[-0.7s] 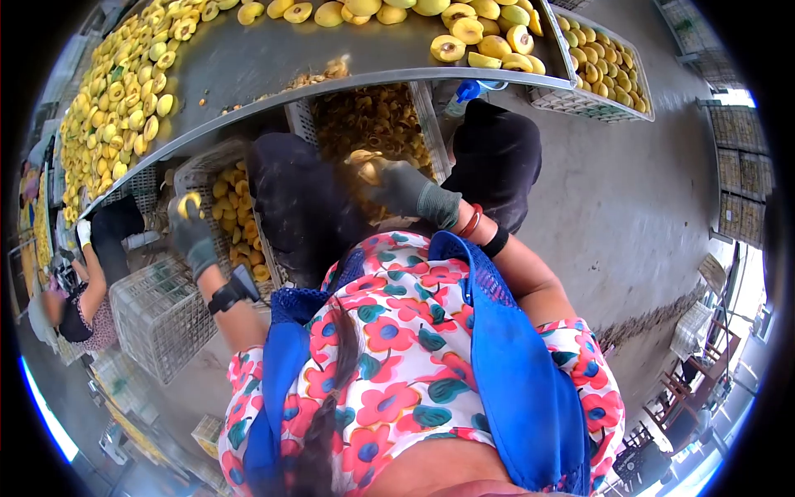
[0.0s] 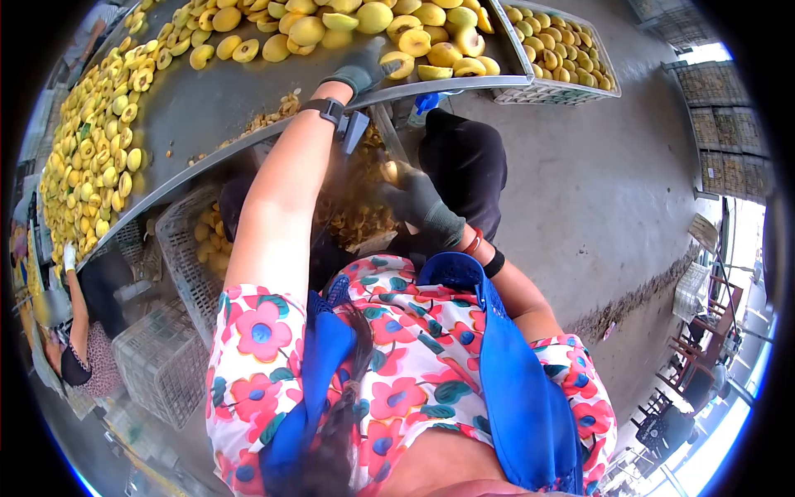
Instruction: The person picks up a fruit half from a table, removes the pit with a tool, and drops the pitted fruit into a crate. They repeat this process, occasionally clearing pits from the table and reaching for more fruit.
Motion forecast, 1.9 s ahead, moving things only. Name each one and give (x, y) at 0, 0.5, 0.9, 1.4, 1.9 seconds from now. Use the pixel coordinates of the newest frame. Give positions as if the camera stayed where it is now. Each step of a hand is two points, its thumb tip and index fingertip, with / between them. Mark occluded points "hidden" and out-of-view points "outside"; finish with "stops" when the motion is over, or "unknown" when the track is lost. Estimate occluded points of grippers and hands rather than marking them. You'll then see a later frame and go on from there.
yellow fruit half: (397, 65) (349, 87) (327, 135) (329, 142) (329, 145)
wooden-handled pitting tool: (390, 171) (378, 144) (362, 149) (359, 150) (355, 158)
left hand: (398, 64)/(383, 44) (351, 83)/(346, 73) (329, 123)/(329, 101) (335, 136)/(328, 108) (336, 142)/(332, 111)
right hand: (380, 187)/(384, 183) (363, 163)/(365, 156) (346, 166)/(347, 155) (346, 168)/(341, 157) (343, 175)/(344, 187)

